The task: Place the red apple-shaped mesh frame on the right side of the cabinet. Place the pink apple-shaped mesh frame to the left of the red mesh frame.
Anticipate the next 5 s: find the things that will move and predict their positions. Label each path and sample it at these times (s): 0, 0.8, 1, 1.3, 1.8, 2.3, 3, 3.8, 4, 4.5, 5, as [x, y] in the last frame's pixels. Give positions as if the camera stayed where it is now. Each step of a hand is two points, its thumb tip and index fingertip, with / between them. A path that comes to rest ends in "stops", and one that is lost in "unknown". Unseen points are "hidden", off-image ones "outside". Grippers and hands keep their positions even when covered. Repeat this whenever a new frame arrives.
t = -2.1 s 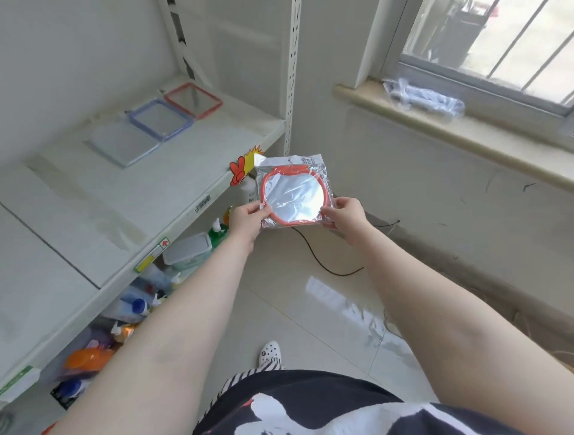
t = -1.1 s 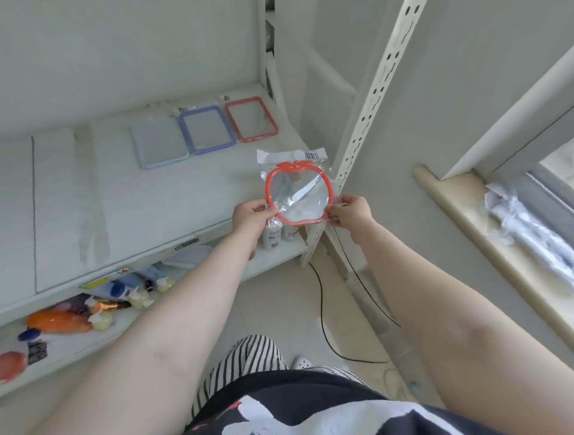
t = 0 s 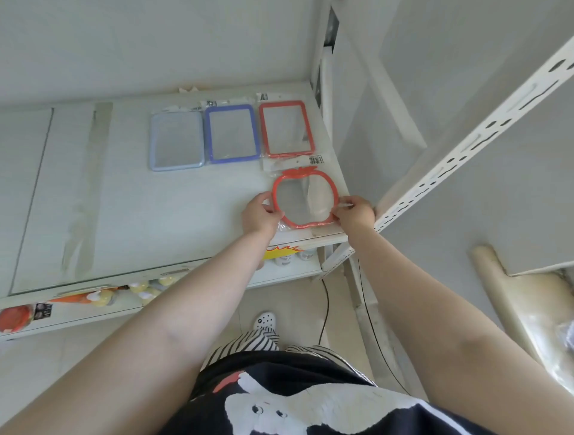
left hand: [282, 212]/[273, 195] [280, 209]/[273, 194] [280, 210]/[268, 191] [279, 222]/[268, 199] [175, 276]/[174, 252] outside outside outside outside outside outside
right hand: [340, 212]/[336, 203] [337, 212]/[342, 204] [336, 217]/[347, 200] [316, 217]/[319, 196] [219, 260]/[217, 238] [23, 332]/[23, 313] outside outside outside outside outside

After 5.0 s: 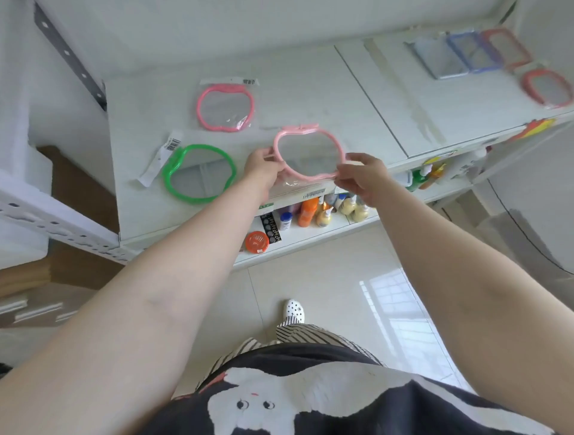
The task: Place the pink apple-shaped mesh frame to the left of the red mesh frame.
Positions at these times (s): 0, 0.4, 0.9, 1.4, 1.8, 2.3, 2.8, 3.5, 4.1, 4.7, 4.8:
light pink apple-shaped frame: [309, 153] [343, 220] [469, 277] [547, 277] [569, 221] outside [562, 127] [514, 95] stops
left hand: [282, 167]/[279, 152] [309, 206]/[308, 188] [438, 266]/[439, 243] [519, 263]/[521, 233] [538, 208]/[542, 186] [548, 156]/[552, 138] [536, 126]/[530, 105] [495, 90]/[487, 72] [494, 89]/[475, 76] [532, 108]/[508, 82] [531, 109]/[508, 82]
right hand: [337, 171]/[343, 160] [374, 246]/[380, 230] [507, 315]/[511, 296] outside outside outside outside [550, 100]/[542, 92] [550, 95]/[544, 92] [555, 95]/[553, 95] [553, 95]/[553, 94]

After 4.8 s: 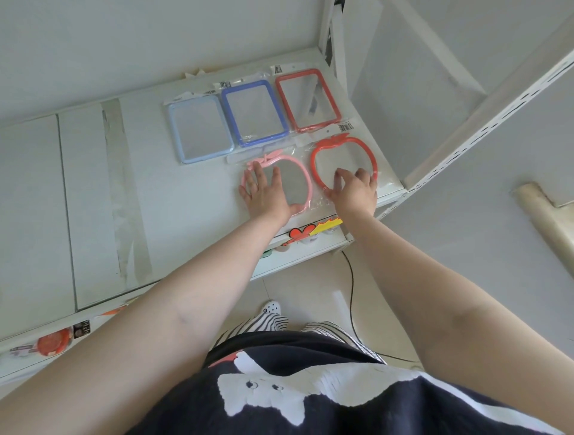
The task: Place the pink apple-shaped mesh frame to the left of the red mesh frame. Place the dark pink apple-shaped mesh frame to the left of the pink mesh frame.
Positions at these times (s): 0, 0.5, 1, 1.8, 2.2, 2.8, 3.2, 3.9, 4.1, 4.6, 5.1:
left hand: [301, 205]/[273, 165] [299, 199]/[272, 164] [286, 198]/[291, 176] [205, 336]/[207, 304] outside/[49, 415] outside outside outside outside outside outside
right hand: [330, 186]/[337, 180] [332, 183]/[342, 172] [334, 194]/[337, 177] [257, 319]/[247, 291] [112, 408]/[108, 380] outside outside outside outside outside outside

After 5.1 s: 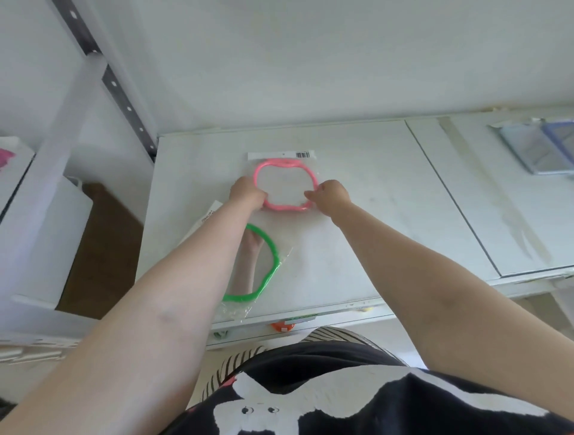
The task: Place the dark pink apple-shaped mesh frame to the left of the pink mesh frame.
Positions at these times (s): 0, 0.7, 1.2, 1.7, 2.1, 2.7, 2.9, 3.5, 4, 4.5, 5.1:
dark pink apple-shaped frame: [285, 185] [338, 234] [451, 381] outside outside outside outside outside outside outside outside
left hand: [262, 197]/[257, 192] [298, 220]/[302, 209] [410, 353]/[416, 341] outside outside outside outside outside [573, 208]/[567, 194] [550, 205]/[543, 197] outside
right hand: [307, 194]/[314, 201] [371, 275]/[382, 245] outside outside outside outside outside outside outside outside outside

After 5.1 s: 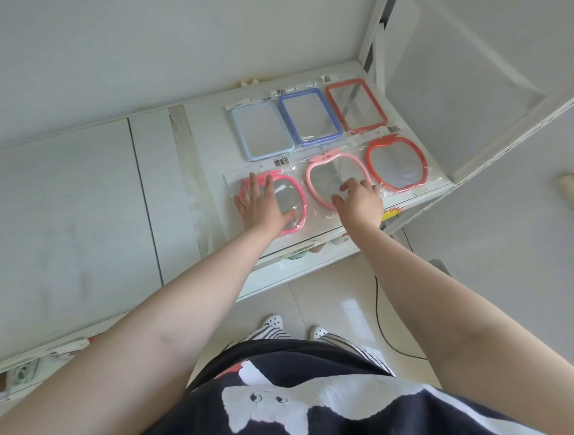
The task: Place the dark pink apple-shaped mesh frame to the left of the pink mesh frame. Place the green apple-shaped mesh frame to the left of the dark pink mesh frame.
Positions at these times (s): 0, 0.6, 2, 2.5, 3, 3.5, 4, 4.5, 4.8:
left hand: [295, 209]/[267, 173] [304, 214]/[272, 176] [292, 208]/[289, 193] [276, 300]/[280, 275] [103, 423]/[116, 387] outside outside outside outside
right hand: [337, 194]/[343, 190] [327, 204]/[338, 195] [330, 210]/[338, 195] [326, 294]/[322, 270] [178, 394]/[175, 365] outside outside outside outside

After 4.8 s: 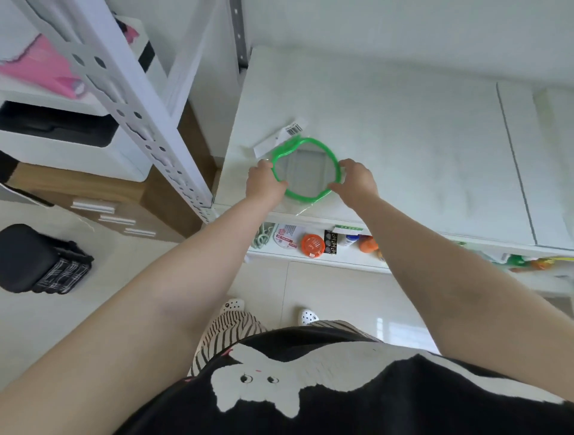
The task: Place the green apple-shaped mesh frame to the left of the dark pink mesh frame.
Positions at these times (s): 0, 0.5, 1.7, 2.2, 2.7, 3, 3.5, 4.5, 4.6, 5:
green apple-shaped frame: [306, 170] [330, 200] [549, 401] outside outside outside outside [566, 208] outside outside
left hand: [286, 183]/[272, 171] [297, 194]/[295, 168] [517, 360]/[517, 346] outside outside outside outside [552, 187]/[534, 177] outside/[560, 169] outside
right hand: [330, 184]/[340, 165] [347, 229]/[361, 220] outside outside outside outside outside outside outside outside

